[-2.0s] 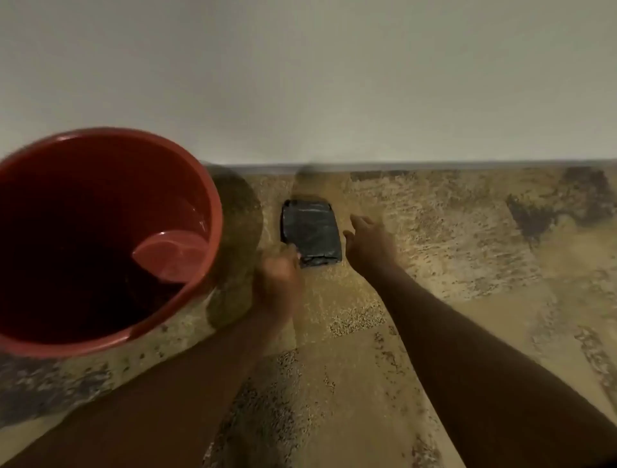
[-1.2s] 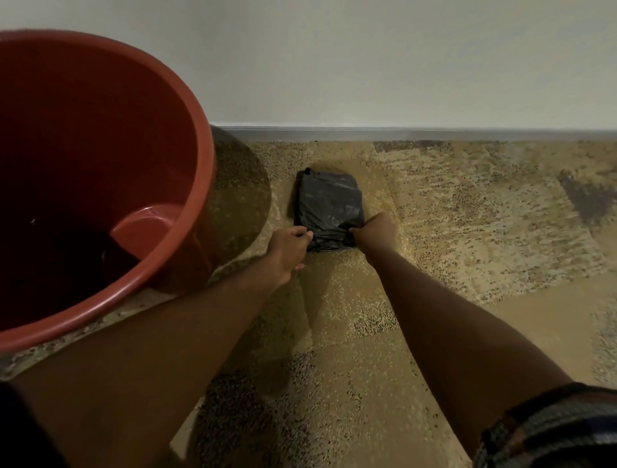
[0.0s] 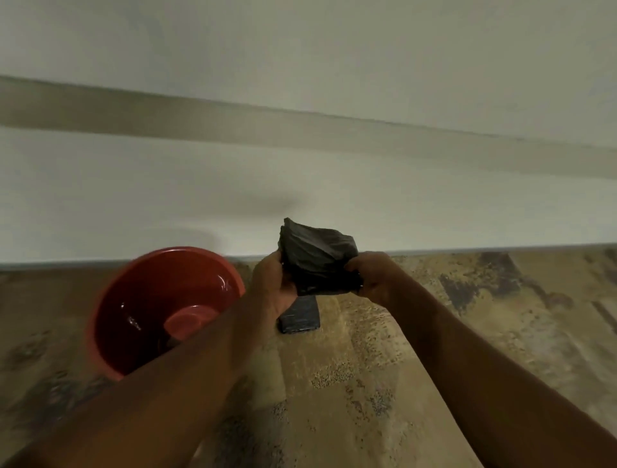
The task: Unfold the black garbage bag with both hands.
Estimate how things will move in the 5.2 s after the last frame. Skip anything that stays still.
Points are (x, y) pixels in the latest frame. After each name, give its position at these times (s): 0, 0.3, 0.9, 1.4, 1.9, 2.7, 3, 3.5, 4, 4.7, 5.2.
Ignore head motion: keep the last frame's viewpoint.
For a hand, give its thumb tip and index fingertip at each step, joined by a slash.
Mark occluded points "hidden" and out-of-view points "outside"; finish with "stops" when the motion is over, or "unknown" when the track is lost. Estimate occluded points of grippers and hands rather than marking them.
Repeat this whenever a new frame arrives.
black garbage bag: (319, 258) (359, 193) hidden hidden hidden hidden hidden hidden hidden hidden hidden
left hand: (284, 247)/(304, 248) (306, 179)/(328, 196) unknown
right hand: (348, 275)/(343, 265) (418, 231)/(405, 217) unknown

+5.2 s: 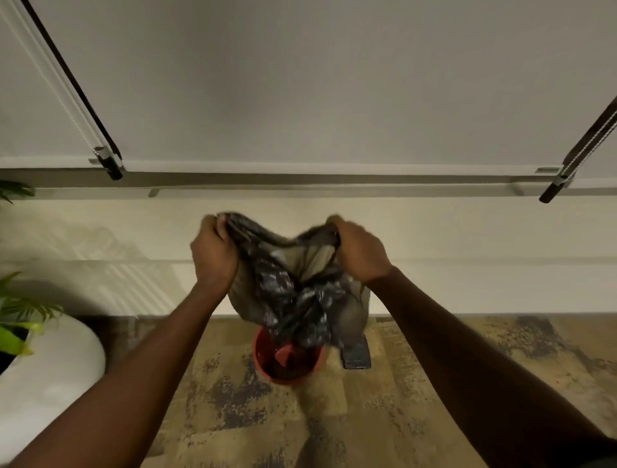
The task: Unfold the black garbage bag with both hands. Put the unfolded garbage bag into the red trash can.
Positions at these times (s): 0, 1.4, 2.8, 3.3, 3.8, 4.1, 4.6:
black garbage bag: (296, 287) (305, 368) (284, 343) (290, 339) (289, 344) stops
left hand: (216, 216)/(222, 229) (245, 308)/(235, 313) (257, 332)/(255, 318) unknown
right hand: (326, 243)/(326, 224) (346, 313)/(349, 304) (296, 324)/(295, 323) (302, 312)/(300, 300) (309, 319)/(311, 326) (315, 341)/(316, 345) (323, 353)/(323, 357)

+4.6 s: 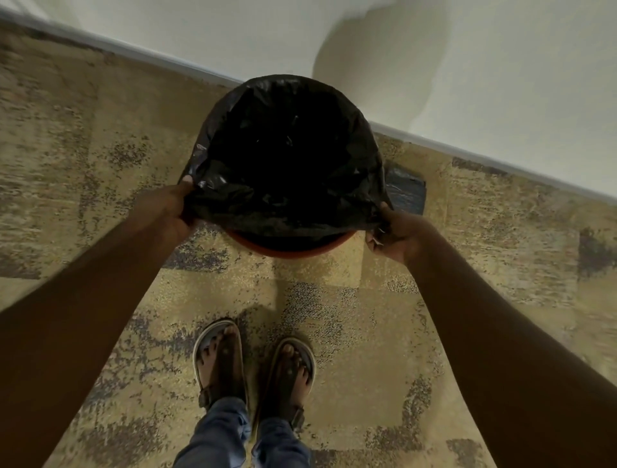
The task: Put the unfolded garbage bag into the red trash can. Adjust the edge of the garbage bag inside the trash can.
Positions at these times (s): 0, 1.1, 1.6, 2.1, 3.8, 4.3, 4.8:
left hand: (193, 177)/(199, 180) (194, 190)/(215, 184) (210, 196)/(226, 188) (240, 323)/(226, 315) (278, 207)/(268, 187) (285, 218)/(286, 213) (272, 206)/(260, 182)
right hand: (375, 207)/(371, 214) (349, 255)/(353, 237) (336, 268)/(334, 256) (367, 244)/(367, 239) (321, 209)/(318, 188) (282, 214)/(280, 213) (317, 210)/(336, 185)

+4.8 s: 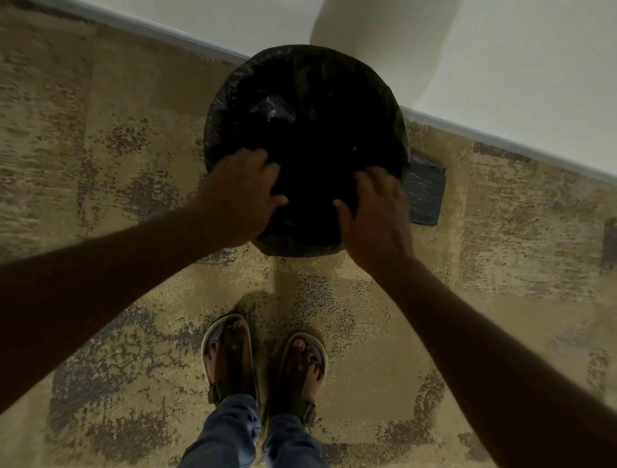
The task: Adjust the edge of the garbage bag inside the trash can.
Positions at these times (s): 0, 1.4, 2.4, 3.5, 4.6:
black garbage bag: (307, 150) (305, 147) (311, 148) outside outside
red trash can: (307, 151) (307, 151) (311, 150) (13, 142) outside
left hand: (286, 194)/(272, 167) (228, 85)/(229, 58) (225, 166)/(207, 138) outside outside
right hand: (337, 199)/(357, 170) (355, 103)/(381, 49) (392, 159)/(408, 143) (166, 152)/(173, 90) outside

